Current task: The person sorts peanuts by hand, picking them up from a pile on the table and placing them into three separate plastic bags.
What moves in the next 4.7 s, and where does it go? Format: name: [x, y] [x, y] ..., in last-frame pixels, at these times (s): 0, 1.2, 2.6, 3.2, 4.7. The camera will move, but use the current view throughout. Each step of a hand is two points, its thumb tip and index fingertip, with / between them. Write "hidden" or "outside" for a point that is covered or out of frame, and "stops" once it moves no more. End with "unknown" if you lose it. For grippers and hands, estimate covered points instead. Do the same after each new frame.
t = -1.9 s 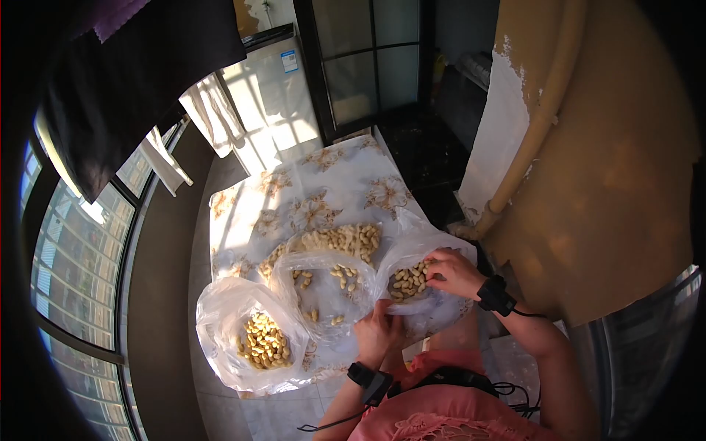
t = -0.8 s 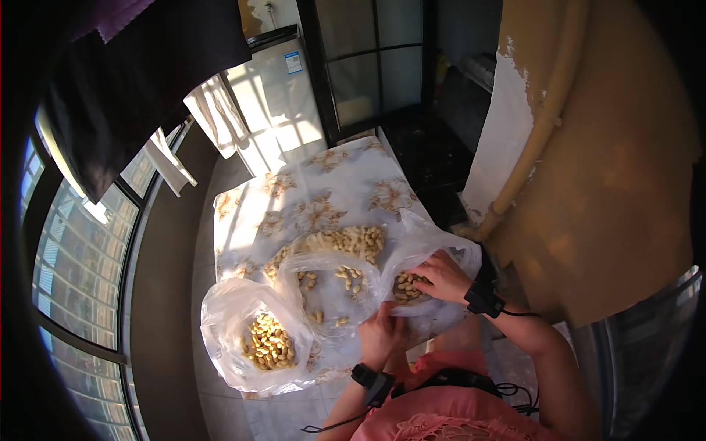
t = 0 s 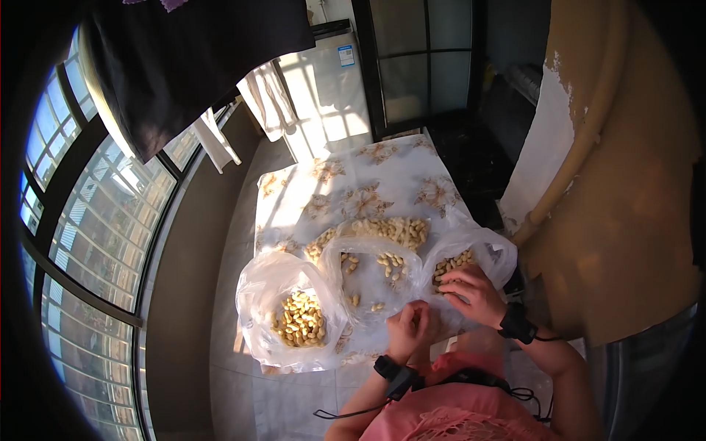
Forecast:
left hand: [427, 308]/[424, 305] [366, 334]/[362, 317] [382, 305]/[372, 294] [385, 310]/[374, 295] [380, 304]/[378, 296]
right hand: [448, 297]/[445, 290] [406, 332]/[401, 311] [387, 317]/[380, 306] [385, 315]/[387, 309] [389, 301]/[389, 292]

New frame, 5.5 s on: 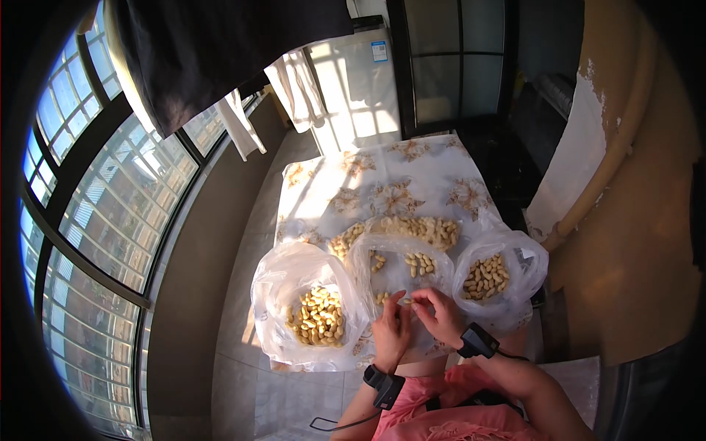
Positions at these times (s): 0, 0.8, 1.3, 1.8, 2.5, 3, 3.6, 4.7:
peanut in shell: [406, 302] [369, 315] [349, 323] hidden hidden hidden hidden hidden
left hand: [407, 306]/[402, 295] [369, 315]/[367, 312] [346, 325]/[344, 323] [302, 317]/[297, 308] [400, 294]/[398, 288] [397, 296]/[397, 289] [409, 299]/[402, 292] [403, 304]/[405, 299]
right hand: [415, 306]/[414, 295] [413, 308]/[414, 294] [414, 308]/[414, 295] [415, 308]/[415, 295] [411, 315]/[411, 301] [409, 323]/[404, 307] [411, 316]/[403, 306] [414, 305]/[414, 297]

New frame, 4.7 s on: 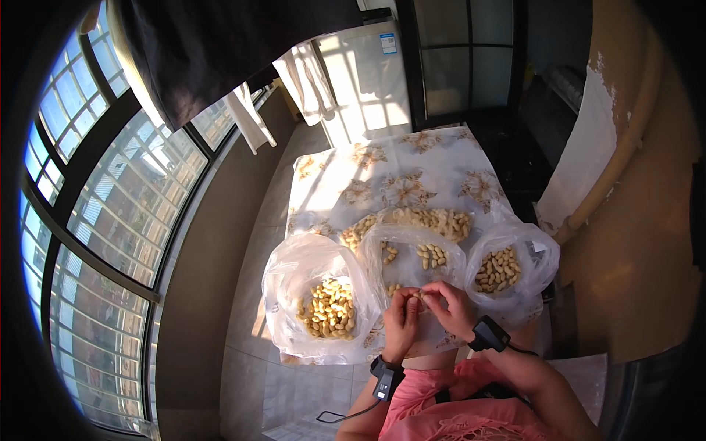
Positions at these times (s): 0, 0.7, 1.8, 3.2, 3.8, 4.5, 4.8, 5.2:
peanut in shell: [420, 294] [422, 295] [425, 294] [507, 278] hidden hidden hidden hidden
right hand: [426, 298]/[426, 290] [425, 299]/[427, 289] [427, 301]/[428, 291] [506, 284]/[510, 274] [432, 325]/[427, 317] [420, 318]/[415, 307] stops

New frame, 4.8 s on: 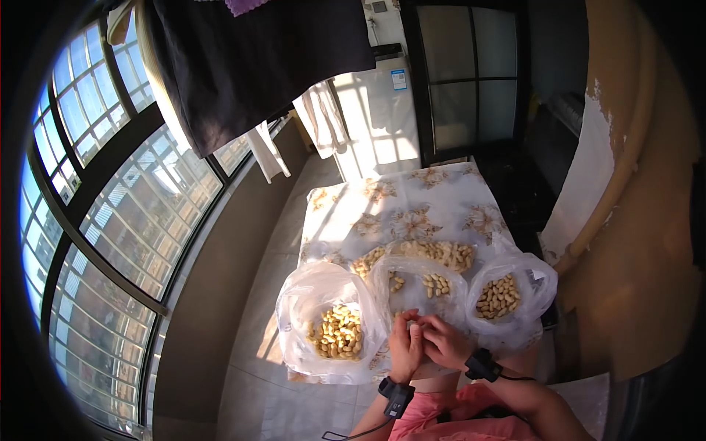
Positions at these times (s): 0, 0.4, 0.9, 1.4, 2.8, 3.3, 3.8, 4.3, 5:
left hand: [416, 322]/[414, 312] [416, 321]/[416, 313] [422, 321]/[420, 315] [430, 325]/[424, 318] stops
right hand: [421, 342]/[416, 332] [423, 341]/[419, 332] [430, 328]/[428, 323] [441, 316]/[437, 315] [431, 325]/[433, 317] stops

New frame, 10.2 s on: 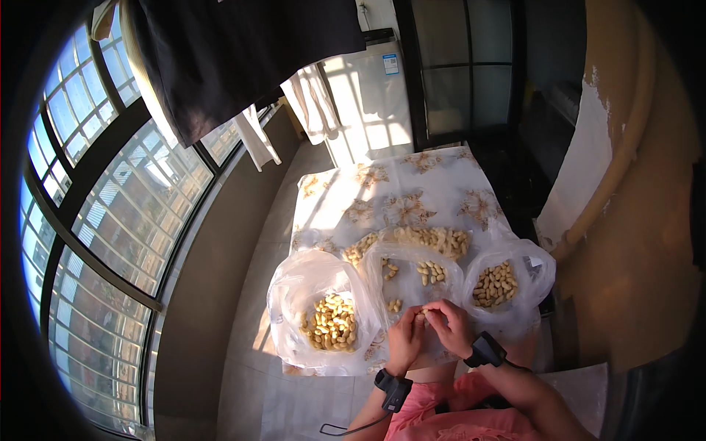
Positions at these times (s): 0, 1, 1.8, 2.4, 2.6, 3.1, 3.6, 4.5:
peanut in shell: [425, 312] [320, 326] hidden hidden hidden hidden hidden hidden
left hand: [421, 314]/[422, 308] [331, 325]/[316, 321] [413, 300]/[407, 290] [416, 304]/[414, 292] [423, 304]/[417, 293] [412, 310]/[408, 305] [420, 316]/[416, 308] [422, 316]/[418, 307]
right hand: [428, 313]/[426, 307] [431, 309]/[427, 303] [424, 327]/[420, 320] [420, 330]/[416, 322] [421, 326]/[421, 318] [424, 317]/[429, 310] [427, 316]/[426, 304] [428, 313]/[429, 304]

